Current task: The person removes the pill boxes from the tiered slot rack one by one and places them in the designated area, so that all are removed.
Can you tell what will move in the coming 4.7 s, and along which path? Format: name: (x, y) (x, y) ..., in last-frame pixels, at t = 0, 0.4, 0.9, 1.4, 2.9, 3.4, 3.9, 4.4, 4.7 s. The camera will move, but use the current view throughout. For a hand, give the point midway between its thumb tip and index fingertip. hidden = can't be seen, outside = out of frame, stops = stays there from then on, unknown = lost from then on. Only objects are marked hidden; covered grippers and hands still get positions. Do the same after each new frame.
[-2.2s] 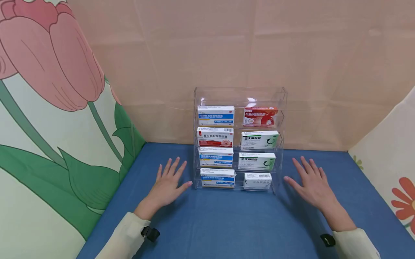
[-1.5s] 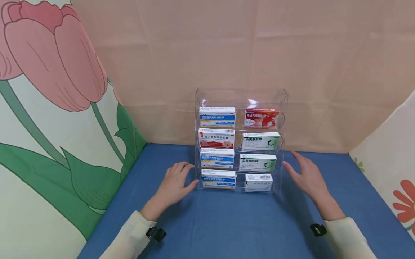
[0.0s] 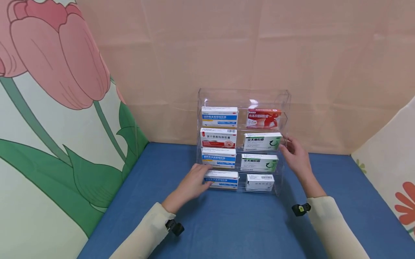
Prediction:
blue and white pill box: (221, 180) (222, 181) (224, 177) (219, 174) (178, 190) (177, 189) (176, 184) stops
left hand: (210, 175) (211, 176) (213, 174) (208, 171) (168, 185) (166, 182) (167, 174) (168, 170) (175, 169)
right hand: (280, 139) (280, 139) (280, 137) (282, 135) stops

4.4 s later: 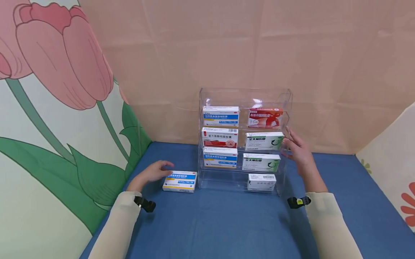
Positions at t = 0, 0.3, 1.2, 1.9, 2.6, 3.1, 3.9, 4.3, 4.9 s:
small white pill box: (262, 182) (262, 182) (262, 182) (262, 182) (262, 182) (265, 183) (257, 181) (246, 188) (225, 194)
left hand: (170, 170) (177, 168) (215, 172) (239, 175) (250, 178) (253, 180) (245, 176) (235, 182) (215, 188)

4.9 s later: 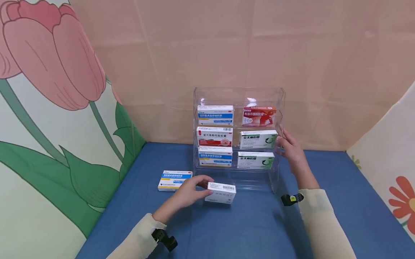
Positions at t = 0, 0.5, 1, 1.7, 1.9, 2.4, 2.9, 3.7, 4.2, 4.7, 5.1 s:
small white pill box: (220, 193) (197, 195) (169, 192) (148, 190) (144, 188) (144, 182) (144, 181) stops
left hand: (211, 187) (188, 189) (159, 184) (140, 180) (136, 178) (135, 174) (135, 171) (151, 164) (167, 161) (186, 162) (200, 164)

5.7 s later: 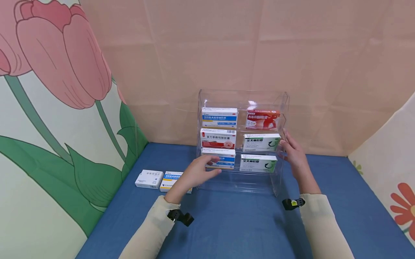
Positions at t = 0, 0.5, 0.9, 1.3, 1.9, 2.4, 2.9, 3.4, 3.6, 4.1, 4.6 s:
blue and white pill box: (218, 158) (218, 158) (218, 158) (218, 158) (218, 159) (219, 160) (219, 160) (223, 155) (221, 159) (209, 169) (196, 177)
left hand: (218, 165) (224, 161) (222, 154) (222, 151) (221, 154) (218, 155) (217, 156) (221, 153) (218, 155) (206, 164) (194, 171)

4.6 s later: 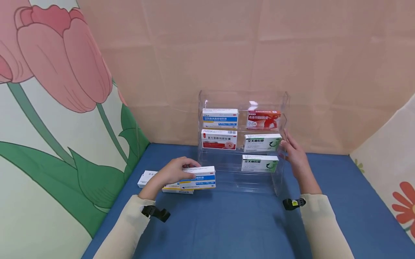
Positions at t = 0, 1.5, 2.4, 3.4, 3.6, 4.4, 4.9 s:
blue and white pill box: (197, 178) (173, 209) (174, 206) stops
left hand: (195, 172) (173, 199) (176, 190) (209, 180) (215, 177) (229, 163) (236, 159)

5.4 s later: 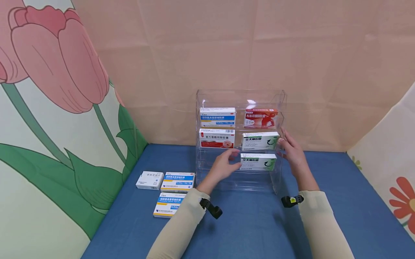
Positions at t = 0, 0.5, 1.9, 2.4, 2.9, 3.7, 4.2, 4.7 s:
green and white pill box: (258, 162) (258, 162) (256, 159) (249, 164) (241, 172) (215, 183) (193, 188) (178, 193)
left hand: (238, 158) (241, 157) (240, 154) (235, 158) (226, 167) (201, 177) (181, 180) (165, 184)

